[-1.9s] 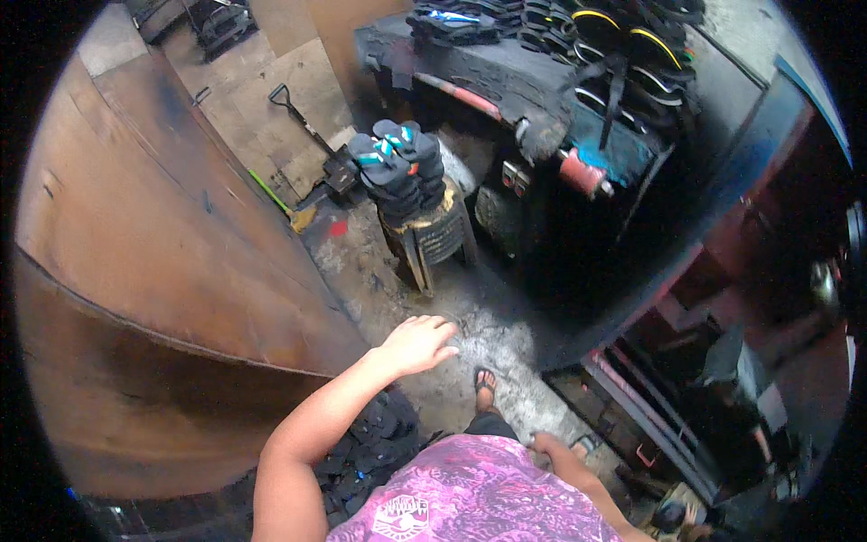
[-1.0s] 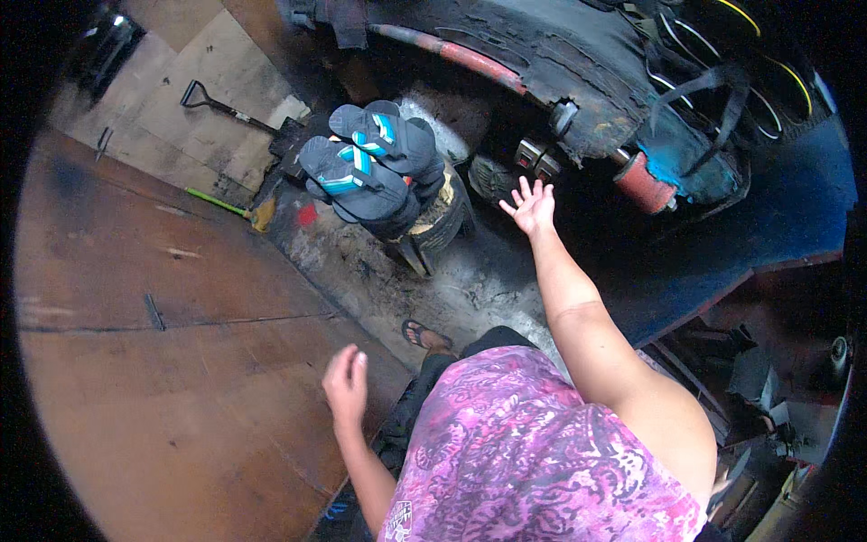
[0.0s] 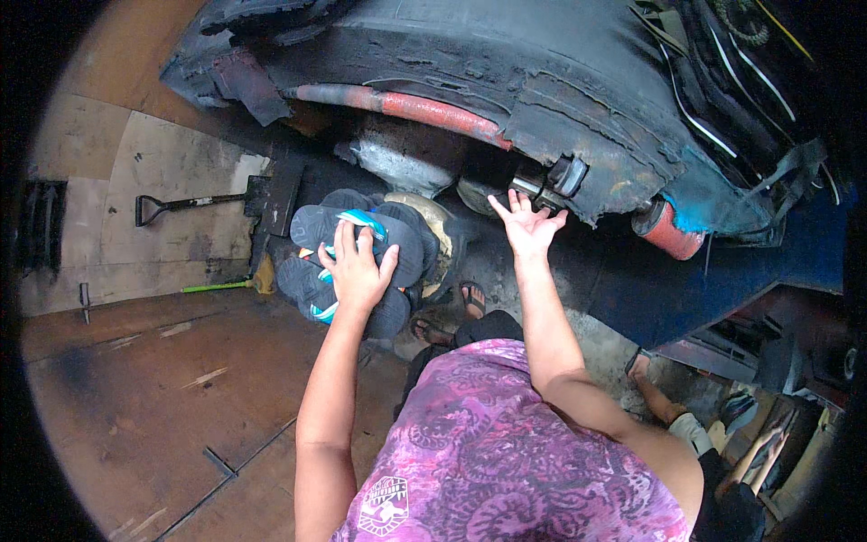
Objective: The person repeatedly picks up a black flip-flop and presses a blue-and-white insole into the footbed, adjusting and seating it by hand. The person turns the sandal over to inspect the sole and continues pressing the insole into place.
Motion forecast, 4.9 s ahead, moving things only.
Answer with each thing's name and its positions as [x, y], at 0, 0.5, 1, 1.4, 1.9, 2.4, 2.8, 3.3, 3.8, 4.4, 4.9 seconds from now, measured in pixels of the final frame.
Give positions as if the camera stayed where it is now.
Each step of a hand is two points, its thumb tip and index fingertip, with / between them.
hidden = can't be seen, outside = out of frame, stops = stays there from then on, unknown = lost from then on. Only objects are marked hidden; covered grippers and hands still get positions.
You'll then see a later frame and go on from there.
black flip-flop with blue-and-white strap: outside outside outside outside outside outside outside [144, 118] [213, 148] [229, 121] [225, 119]
left hand: [393, 252]/[366, 231] [392, 251]/[365, 231] [397, 250]/[370, 228] [279, 320]/[277, 321] [252, 341]/[258, 341] [197, 200]/[199, 192] outside [107, 99]/[110, 84] [198, 144]/[198, 129] [213, 118]/[213, 107] [205, 119]/[206, 109]
right hand: [570, 213]/[546, 194] [564, 206]/[549, 187] [568, 203]/[552, 178] [577, 199]/[553, 175] [352, 248]/[355, 210] [345, 262]/[353, 226] [352, 266]/[358, 233] [301, 233]/[323, 204] [215, 168]/[214, 133] [226, 139]/[226, 113] [222, 140]/[220, 122]

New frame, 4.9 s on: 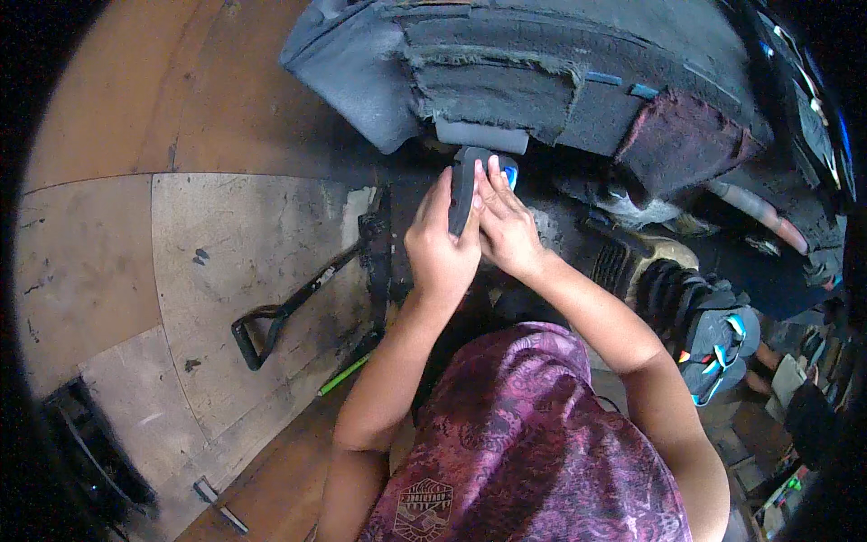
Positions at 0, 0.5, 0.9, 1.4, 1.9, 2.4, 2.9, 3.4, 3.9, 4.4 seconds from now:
black flip-flop with blue-and-white strap: [474, 184] [465, 195] [469, 195] [482, 221] [478, 214] [459, 207] [492, 235] [492, 210] [506, 232] [497, 225]
left hand: [478, 200]/[450, 171] [473, 198]/[445, 163] [480, 206]/[456, 171] [459, 260]/[425, 218] [483, 230]/[456, 166] [459, 252]/[428, 184] [469, 324]/[415, 262] [475, 225]/[448, 164] [501, 267]/[481, 215] [124, 374]/[97, 287]
right hand: [467, 222]/[464, 190] [456, 230]/[457, 196] [472, 227]/[468, 193] [515, 190]/[498, 156] [490, 172]/[467, 171] [485, 170]/[465, 167] [491, 219]/[468, 175] [487, 171]/[469, 170] [519, 218]/[514, 197] [515, 209]/[517, 183]

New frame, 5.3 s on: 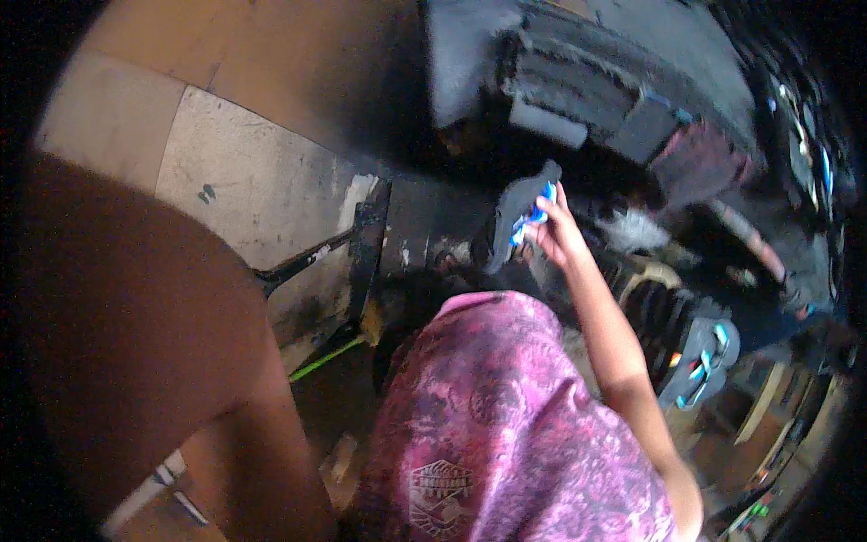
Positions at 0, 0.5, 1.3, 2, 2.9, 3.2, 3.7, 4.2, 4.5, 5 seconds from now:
black flip-flop with blue-and-white strap: [519, 217] [509, 196] [496, 188] [510, 187] [503, 198] [506, 197] [512, 190] [511, 184] [504, 197] [504, 213]
left hand: [375, 293]/[346, 235] [353, 290]/[321, 219] [511, 229]/[481, 164] [517, 195]/[500, 153] [519, 223]/[504, 158] [509, 228]/[495, 163] [510, 219]/[508, 150] [511, 218]/[501, 151] [512, 230]/[498, 153] [487, 272]/[477, 201]
right hand: [541, 200]/[552, 177] [537, 187]/[559, 167] [527, 173]/[527, 162] [535, 180]/[529, 191] [526, 177]/[528, 172] [532, 178]/[535, 166] [527, 174]/[522, 164] [530, 168]/[521, 163] [525, 181]/[521, 170] [527, 193]/[537, 176]

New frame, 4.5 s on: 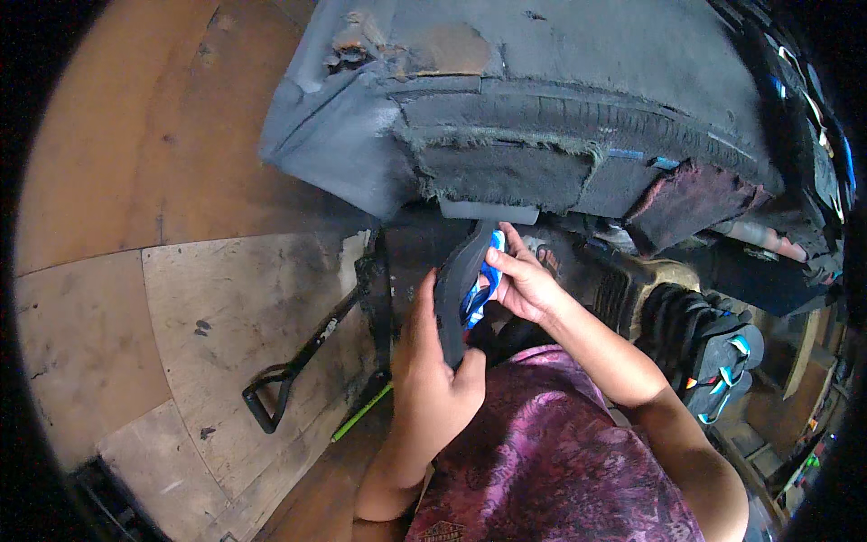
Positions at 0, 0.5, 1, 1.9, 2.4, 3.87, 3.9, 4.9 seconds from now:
black flip-flop with blue-and-white strap: [465, 287] [470, 300] [469, 310] [492, 280] [476, 282] [497, 290] [500, 289] [475, 320]
left hand: [467, 343]/[431, 271] [456, 377]/[427, 317] [461, 333]/[434, 279] [506, 276]/[490, 231] [487, 246]/[470, 240] [499, 229]/[477, 235] [501, 226]/[479, 231] [486, 264]/[474, 237]
right hand: [490, 251]/[491, 224] [492, 268]/[511, 225] [488, 324]/[510, 227] [494, 305]/[500, 227] [473, 327]/[459, 260] [492, 303]/[478, 247] [495, 297]/[483, 243] [489, 315]/[483, 235]

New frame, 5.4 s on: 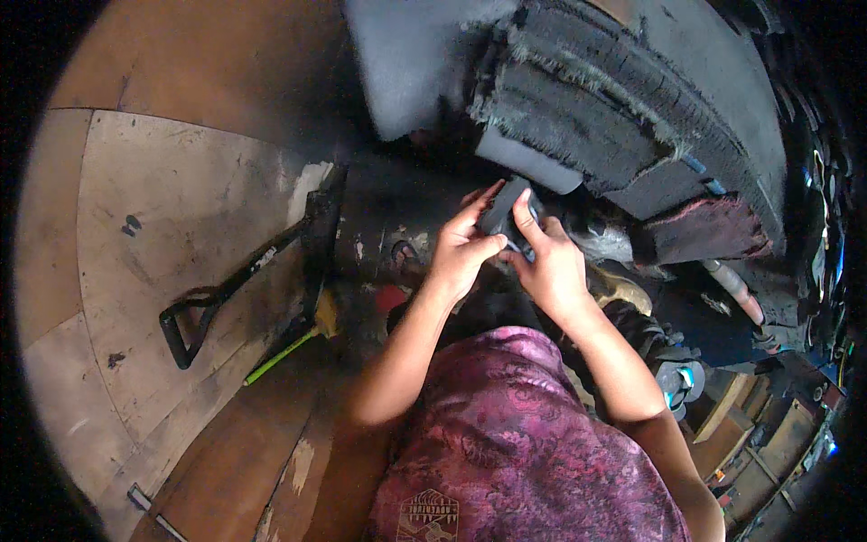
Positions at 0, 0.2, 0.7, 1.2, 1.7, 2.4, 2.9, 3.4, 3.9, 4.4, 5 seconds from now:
black flip-flop with blue-and-white strap: [508, 217] [509, 213] [480, 225] [483, 254] [498, 212] [473, 213] [497, 224] [498, 210] [490, 224] [486, 212] [456, 196]
left hand: [503, 239]/[498, 188] [506, 240]/[483, 185] [491, 211]/[480, 189] [510, 196]/[499, 186] [504, 231]/[482, 187] [497, 207]/[474, 188] [514, 203]/[496, 196] [516, 209]/[494, 183] [514, 192]/[485, 187] [472, 232]/[457, 197] [486, 215]/[461, 179]
right hand: [514, 258]/[515, 198] [514, 243]/[492, 215] [461, 275]/[474, 215] [488, 254]/[498, 190] [495, 238]/[483, 223] [457, 264]/[465, 210] [497, 263]/[493, 208] [477, 246]/[485, 206] [484, 270]/[495, 204] [493, 251]/[501, 215] [487, 181]/[495, 178]

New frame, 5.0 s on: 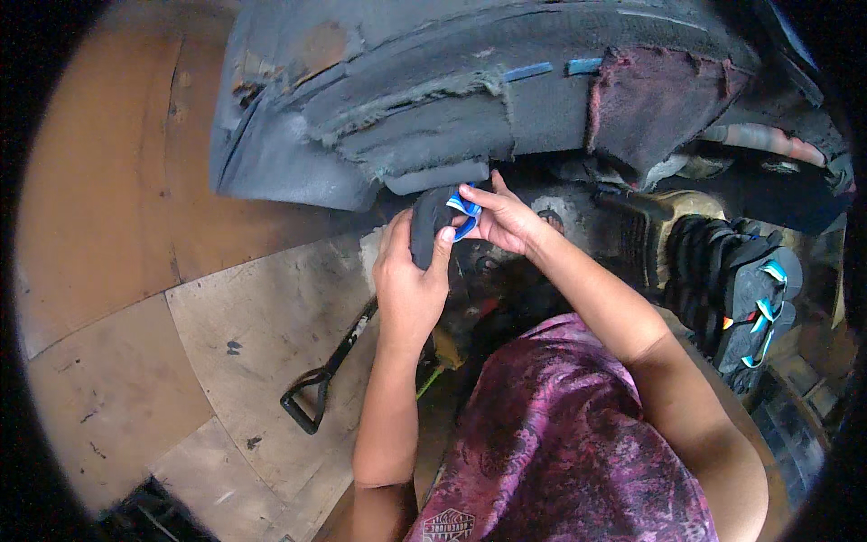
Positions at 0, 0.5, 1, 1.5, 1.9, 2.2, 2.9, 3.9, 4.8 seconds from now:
black flip-flop with blue-and-white strap: [442, 220] [445, 227] [449, 223] [442, 283] [432, 250] [451, 221] [457, 223] [455, 256] [468, 296]
left hand: [447, 231]/[419, 213] [440, 233]/[423, 223] [436, 235]/[420, 222] [426, 350]/[398, 321] [444, 292]/[402, 261] [466, 221]/[432, 203] [421, 228]/[416, 214] [446, 292]/[419, 266] [479, 275]/[435, 224]
right hand: [466, 190]/[490, 175] [478, 198]/[508, 192] [475, 198]/[508, 191] [464, 250]/[491, 198] [452, 217]/[462, 179] [475, 196]/[481, 181] [487, 202]/[539, 184] [483, 220]/[504, 181] [473, 280]/[475, 194]

